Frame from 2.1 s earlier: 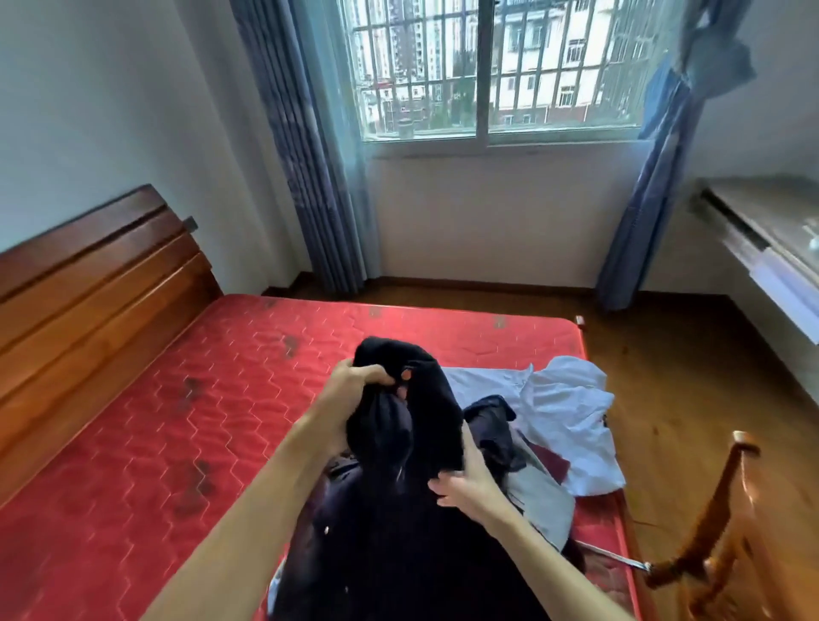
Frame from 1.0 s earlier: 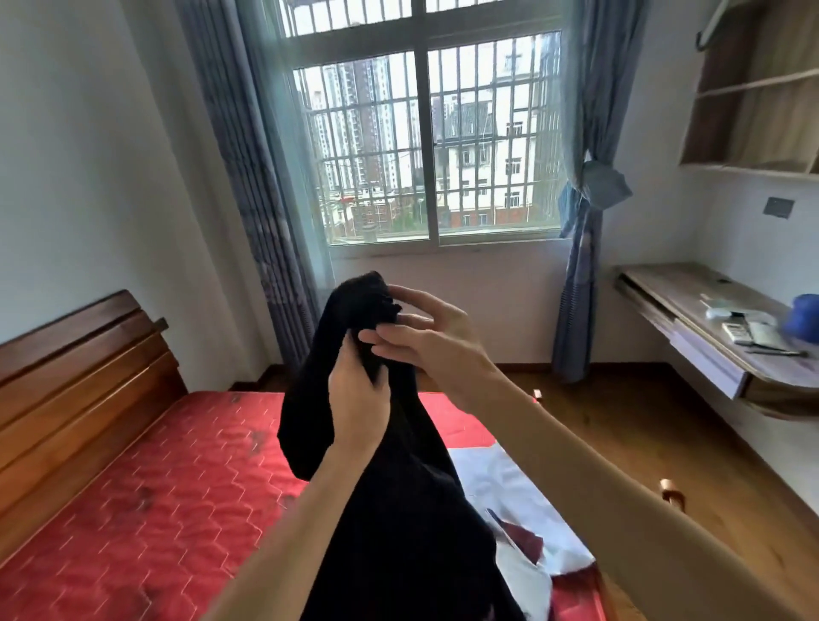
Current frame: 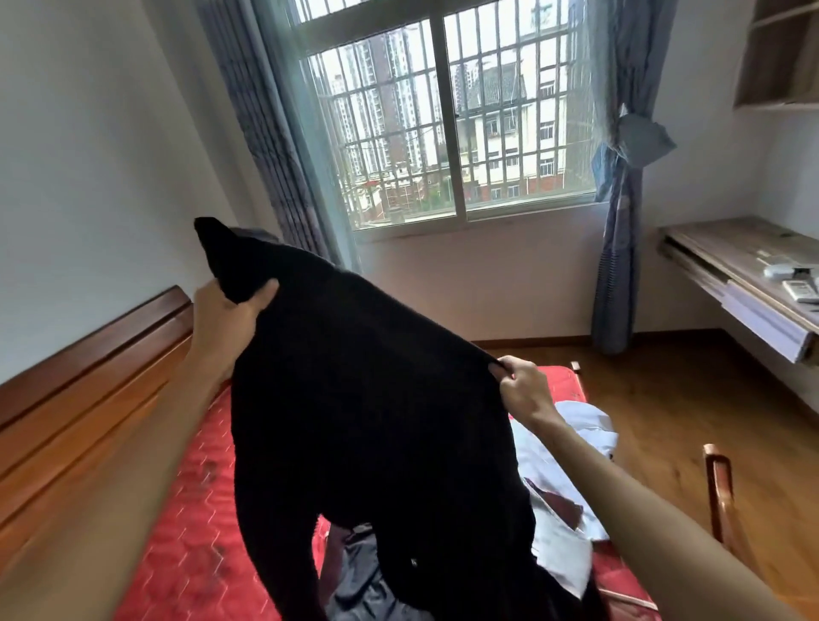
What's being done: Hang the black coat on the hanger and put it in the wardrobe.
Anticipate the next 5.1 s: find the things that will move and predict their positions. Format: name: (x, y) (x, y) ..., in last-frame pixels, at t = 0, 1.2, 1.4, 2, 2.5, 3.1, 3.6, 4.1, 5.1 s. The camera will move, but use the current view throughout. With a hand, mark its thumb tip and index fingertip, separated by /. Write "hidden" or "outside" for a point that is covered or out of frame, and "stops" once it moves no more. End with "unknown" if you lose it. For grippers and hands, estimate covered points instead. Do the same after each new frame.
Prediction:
black coat: (377, 423) (375, 456) (396, 489) (417, 499) (387, 453) (433, 471) (485, 488) (376, 486) (304, 615)
left hand: (277, 278)/(264, 270) (308, 321)/(277, 352) (388, 407)/(330, 393) (385, 375)/(381, 373) (337, 312)/(357, 324) (343, 330)/(331, 325) (394, 355)/(396, 371) (321, 314)/(341, 333) outside
right hand: (494, 367)/(488, 373) (462, 414)/(453, 406) (441, 357)/(431, 358) (450, 383)/(443, 361) (425, 468)/(439, 426) (399, 330)/(410, 340) (429, 345)/(445, 346) (476, 434)/(486, 408) (380, 379)/(383, 346)

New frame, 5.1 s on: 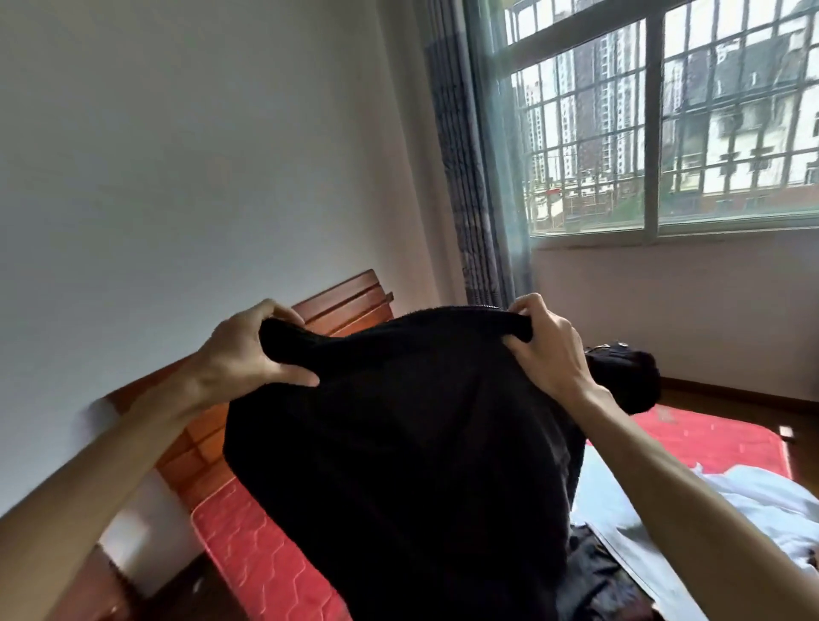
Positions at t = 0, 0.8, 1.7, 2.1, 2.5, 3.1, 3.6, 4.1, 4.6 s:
black coat: (429, 455) (204, 551) hidden hidden hidden hidden hidden hidden hidden
left hand: (315, 382)/(304, 331) outside unknown
right hand: (507, 338)/(514, 315) (224, 423)/(242, 315) unknown

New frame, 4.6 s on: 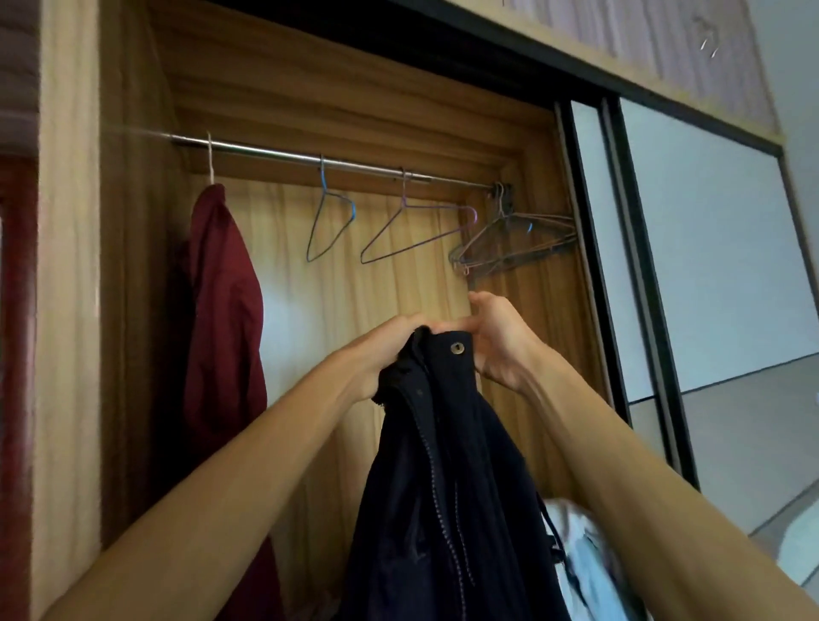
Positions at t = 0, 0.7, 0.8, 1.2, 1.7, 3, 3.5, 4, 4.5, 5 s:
black coat: (448, 499) (337, 405) (335, 398) (319, 411) (318, 445) outside outside outside outside outside
blue wire hanger: (329, 220) (329, 220) (329, 220) (334, 214) (303, 219) (599, 513) (790, 619) outside outside outside
left hand: (443, 325)/(447, 356) (330, 275)/(341, 280) (324, 273)/(336, 278) (314, 294)/(322, 300) (311, 323)/(319, 329) (596, 535)/(594, 551) outside outside outside outside
right hand: (471, 300)/(433, 336) (370, 215)/(367, 231) (357, 204)/(355, 216) (350, 188)/(344, 206) (398, 202)/(374, 229) (788, 529)/(690, 559) (804, 493)/(761, 510) outside outside outside

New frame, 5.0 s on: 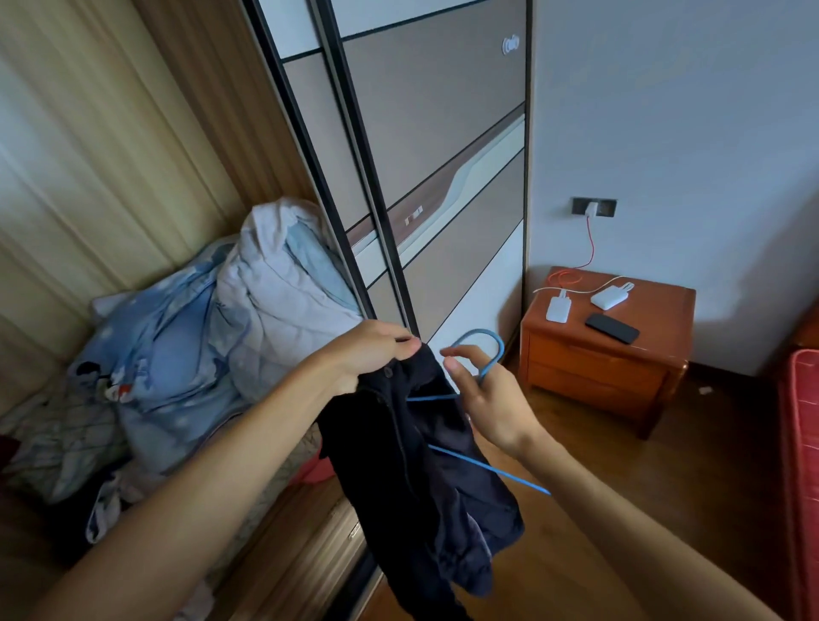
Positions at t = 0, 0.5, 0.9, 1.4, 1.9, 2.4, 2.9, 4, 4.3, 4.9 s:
black coat: (416, 480) (421, 465) (424, 435) (395, 431) (390, 467) (378, 435) (324, 448) outside outside outside
blue wire hanger: (463, 416) (484, 391) (460, 356) (448, 344) (364, 373) (290, 344) (221, 287) outside outside hidden
left hand: (417, 345)/(423, 349) (467, 359)/(457, 348) (425, 316)/(433, 304) (409, 311)/(416, 307) (317, 345)/(324, 333) (261, 338)/(263, 330) (267, 312)/(275, 328) outside outside outside
right hand: (450, 358)/(442, 361) (505, 308)/(472, 312) (523, 345)/(537, 363) (455, 462)/(480, 438) (513, 369)/(511, 357) (456, 288)/(458, 301) (289, 315)/(296, 326) outside outside outside

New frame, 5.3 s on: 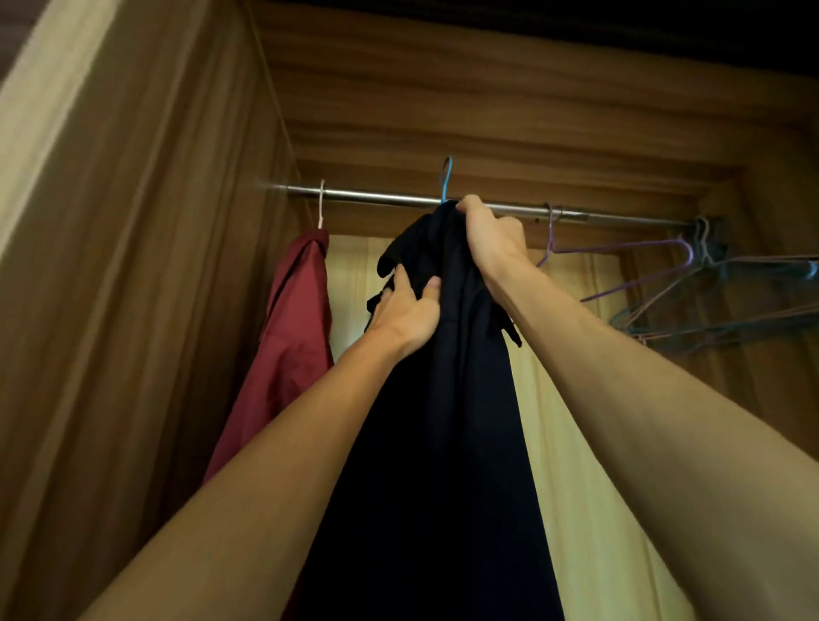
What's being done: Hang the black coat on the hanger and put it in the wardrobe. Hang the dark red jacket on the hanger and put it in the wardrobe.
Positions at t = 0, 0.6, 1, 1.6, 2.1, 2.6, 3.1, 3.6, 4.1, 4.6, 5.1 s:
black coat: (435, 435) (426, 460) (426, 515) (451, 594) (451, 594) hidden hidden hidden hidden hidden hidden
blue wire hanger: (445, 186) (404, 231) (397, 241) (397, 241) (397, 241) hidden hidden hidden hidden hidden hidden
left hand: (435, 276)/(398, 263) (424, 307)/(404, 301) (431, 370)/(406, 341) (500, 569)/(495, 527) unknown
right hand: (459, 200)/(464, 228) (430, 242)/(441, 262) (466, 298)/(475, 323) (590, 459)/(589, 451) unknown

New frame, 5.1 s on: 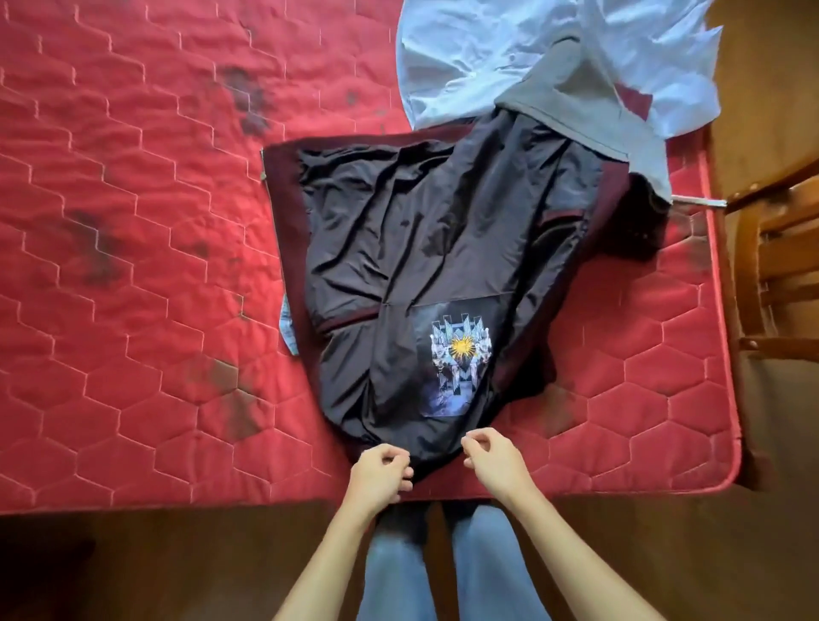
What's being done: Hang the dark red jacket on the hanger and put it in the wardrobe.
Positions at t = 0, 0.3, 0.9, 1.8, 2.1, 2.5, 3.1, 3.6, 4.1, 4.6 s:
dark red jacket with printed lining: (435, 275) (426, 276) (427, 290) (529, 70) outside hidden hidden hidden outside outside
left hand: (404, 460)/(411, 463) (399, 442)/(406, 461) (403, 444)/(414, 497) unknown
right hand: (462, 442)/(460, 444) (455, 415)/(465, 437) (453, 428)/(459, 428) unknown

